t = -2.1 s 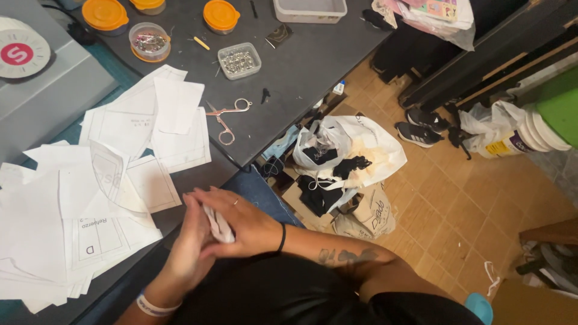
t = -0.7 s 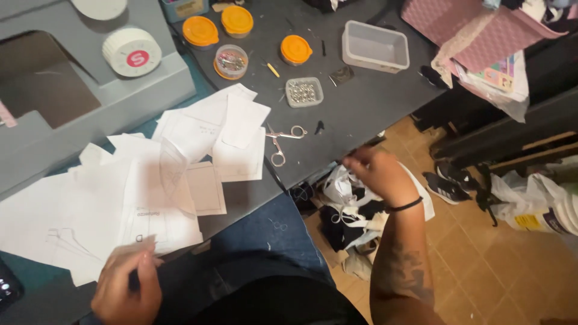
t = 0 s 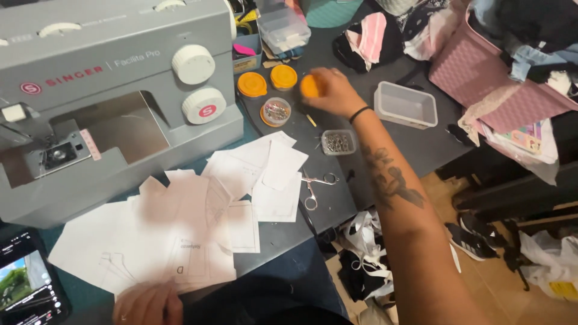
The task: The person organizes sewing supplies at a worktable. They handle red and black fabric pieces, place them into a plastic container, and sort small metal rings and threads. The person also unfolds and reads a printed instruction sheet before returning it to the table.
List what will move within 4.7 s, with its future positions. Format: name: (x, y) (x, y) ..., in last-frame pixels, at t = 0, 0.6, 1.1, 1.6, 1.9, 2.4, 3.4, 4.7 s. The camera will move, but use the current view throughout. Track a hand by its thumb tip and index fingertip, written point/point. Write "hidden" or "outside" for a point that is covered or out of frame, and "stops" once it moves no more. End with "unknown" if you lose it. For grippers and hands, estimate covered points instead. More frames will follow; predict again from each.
small round tub with orange lid: (312, 86) (251, 78) stops
small round tub with orange lid: (284, 78) (275, 72) (275, 50) (251, 69) stops
small yellow stick tool: (311, 120) (311, 120) (311, 120) (311, 120) (311, 120) (308, 111) (274, 114) (274, 114)
bunch of small metal rings: (338, 144) (338, 144) (338, 144) (338, 144) (338, 144) (338, 144) (339, 154) (347, 171)
right hand: (305, 103)/(310, 73) (260, 91)/(257, 48) (268, 67)/(275, 37) (267, 72)/(274, 49) (346, 87)/(348, 80) (314, 118)/(313, 112) (342, 162)/(331, 122) (365, 177)/(361, 173)

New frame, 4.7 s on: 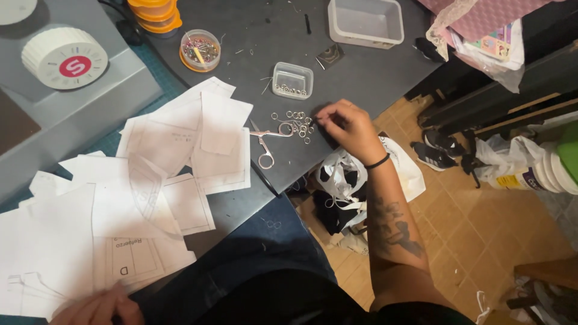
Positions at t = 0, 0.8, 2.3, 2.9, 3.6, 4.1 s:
small black fabric scrap: (315, 121) (353, 104) hidden hidden hidden hidden
right hand: (324, 120)/(319, 117) (359, 107)/(353, 106) (293, 137)/(276, 126) (290, 135)/(277, 121) (329, 123)/(337, 111) (292, 124)/(297, 112)

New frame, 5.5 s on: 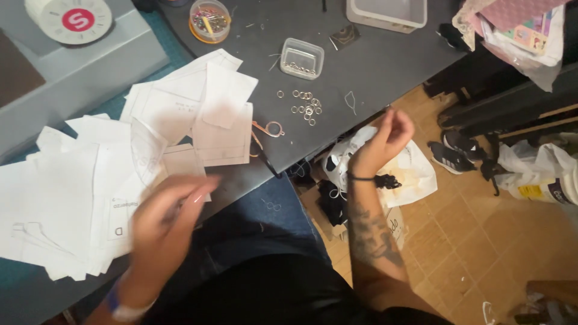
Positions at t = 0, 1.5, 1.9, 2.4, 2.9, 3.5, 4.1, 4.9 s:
bunch of small metal rings: (307, 106) (307, 106) (307, 106) (311, 101) hidden hidden (320, 140) (316, 141)
left hand: (204, 192)/(216, 187) (298, 110)/(283, 104) (263, 76)/(257, 70) (331, 114)/(299, 82) (338, 113)/(325, 88) (327, 132)/(324, 126) (328, 119)/(329, 130) (320, 96)/(332, 128)
right hand: (386, 116)/(393, 113) (315, 155)/(321, 150) (317, 155)/(320, 151) (326, 152)/(331, 148) (304, 146)/(295, 141) (310, 125)/(301, 126) (312, 129)/(301, 130) (315, 122)/(301, 125)

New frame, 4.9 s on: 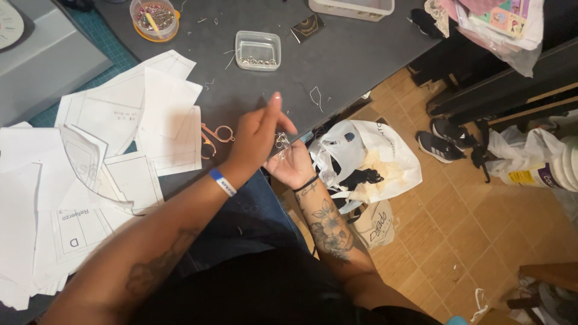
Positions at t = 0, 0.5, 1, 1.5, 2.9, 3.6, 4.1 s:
small clear square container: (257, 51) (257, 51) (257, 51) (257, 51) (257, 51) (257, 51) outside
bunch of small metal rings: (282, 144) (282, 158) (277, 162) hidden (262, 57) (262, 57) outside
left hand: (275, 98)/(293, 130) (306, 116)/(306, 159) (302, 115)/(312, 163) (228, 224)/(231, 242) (193, 255)/(197, 267) (167, 269)/(177, 275) (80, 271)/(84, 267)
right hand: (284, 122)/(268, 126) (284, 124)/(278, 133) (280, 135)/(274, 136) (297, 153)/(308, 167) (268, 49)/(263, 41) (268, 31)/(261, 16) (216, 8)/outside

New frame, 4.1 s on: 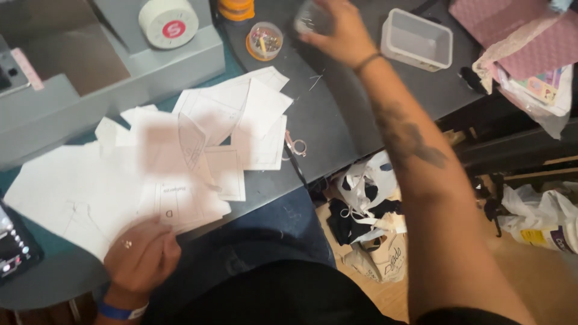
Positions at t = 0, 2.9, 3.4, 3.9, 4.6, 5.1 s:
small clear square container: (312, 20) (264, 8) stops
bunch of small metal rings: (309, 22) (263, 10) stops
right hand: (300, 39)/(313, 3) outside outside/(293, 2) (306, 49)/(309, 74) outside outside/(293, 22)

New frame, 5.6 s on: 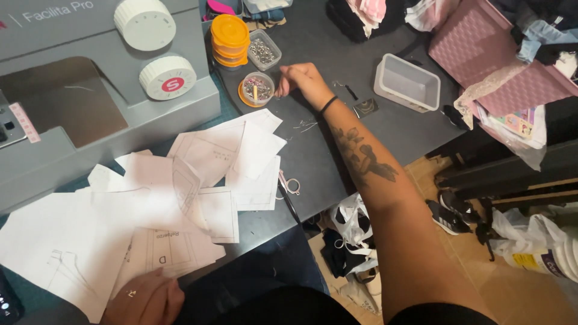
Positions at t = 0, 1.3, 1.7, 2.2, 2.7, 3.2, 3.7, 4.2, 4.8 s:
dark needle packet: (365, 108) (366, 106) (362, 68) hidden hidden hidden hidden hidden hidden
large clear rectangular container: (407, 83) (407, 83) (407, 83) (407, 83) (407, 83) (409, 83) (421, 67) stops
loose thread scraps: (305, 125) (305, 125) (305, 125) (305, 125) (305, 125) (305, 125) (305, 125) (305, 125) (311, 146)
right hand: (282, 67)/(285, 92) (359, 111)/(378, 98) (367, 76)/(375, 83) unknown

